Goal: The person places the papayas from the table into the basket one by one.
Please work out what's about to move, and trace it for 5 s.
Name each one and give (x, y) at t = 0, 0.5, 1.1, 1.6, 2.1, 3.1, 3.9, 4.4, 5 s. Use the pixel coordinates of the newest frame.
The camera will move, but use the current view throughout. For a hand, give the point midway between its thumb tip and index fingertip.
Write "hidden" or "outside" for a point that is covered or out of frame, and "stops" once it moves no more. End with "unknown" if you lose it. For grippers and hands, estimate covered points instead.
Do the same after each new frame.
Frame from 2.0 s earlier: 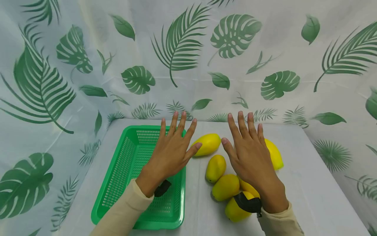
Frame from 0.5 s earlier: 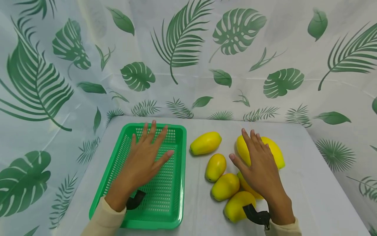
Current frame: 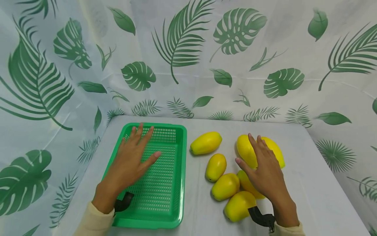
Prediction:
left hand: (163, 140) (150, 144) (140, 147) (133, 152) (128, 155) (121, 158) (124, 161) (125, 161) (127, 162)
right hand: (249, 146) (261, 145) (268, 145) (271, 145) (271, 145) (274, 145) (271, 147) (272, 148) (276, 148)

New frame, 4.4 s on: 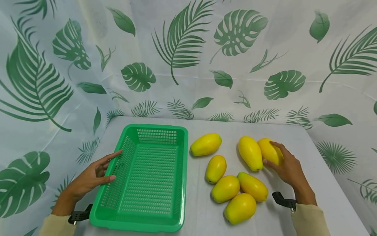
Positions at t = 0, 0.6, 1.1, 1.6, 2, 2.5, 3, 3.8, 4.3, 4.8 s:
yellow papaya: (271, 153) (271, 153) (273, 150) (269, 145) (260, 145) (246, 146) (229, 149) (200, 156) (188, 160) (178, 158)
right hand: (273, 150) (277, 150) (279, 145) (275, 141) (266, 142) (253, 145) (237, 149) (208, 156) (195, 159) (184, 157)

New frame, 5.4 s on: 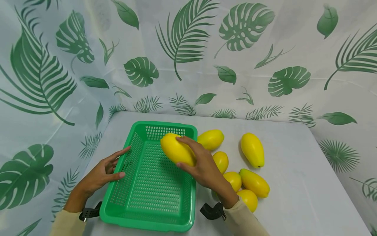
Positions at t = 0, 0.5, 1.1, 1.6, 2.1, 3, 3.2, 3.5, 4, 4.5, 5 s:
yellow papaya: (179, 151) (176, 148) (176, 151) (152, 189) stops
right hand: (183, 150) (180, 147) (182, 144) (195, 140) (213, 136) (239, 133) (244, 133) (249, 133) (254, 134) (256, 136) (257, 139)

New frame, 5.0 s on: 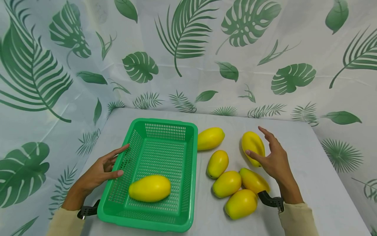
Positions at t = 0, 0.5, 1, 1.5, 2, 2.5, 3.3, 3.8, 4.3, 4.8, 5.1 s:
yellow papaya: (253, 148) (253, 148) (255, 148) (252, 150) (251, 150) (252, 148) (247, 142) (241, 140) (230, 138) (221, 138) (217, 138)
right hand: (258, 139) (257, 141) (257, 142) (255, 144) (254, 145) (255, 142) (250, 138) (243, 137) (233, 135) (225, 135) (220, 136)

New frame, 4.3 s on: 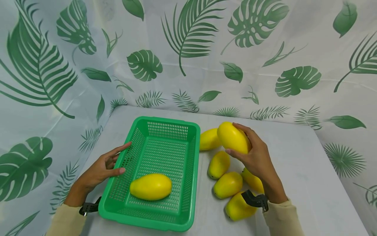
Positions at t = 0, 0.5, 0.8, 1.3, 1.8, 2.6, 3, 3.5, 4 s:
yellow papaya: (234, 139) (225, 138) (220, 139) (212, 140) (205, 141) (194, 143) (189, 145) (183, 147) (179, 148)
right hand: (236, 136) (228, 136) (223, 136) (215, 138) (208, 139) (196, 141) (190, 143) (184, 145) (179, 148)

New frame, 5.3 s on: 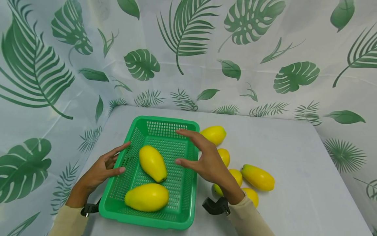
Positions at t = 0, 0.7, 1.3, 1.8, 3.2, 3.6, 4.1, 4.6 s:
right hand: (183, 146) (202, 144) (221, 148) (232, 153) (262, 160) (266, 162) (264, 165) (263, 167)

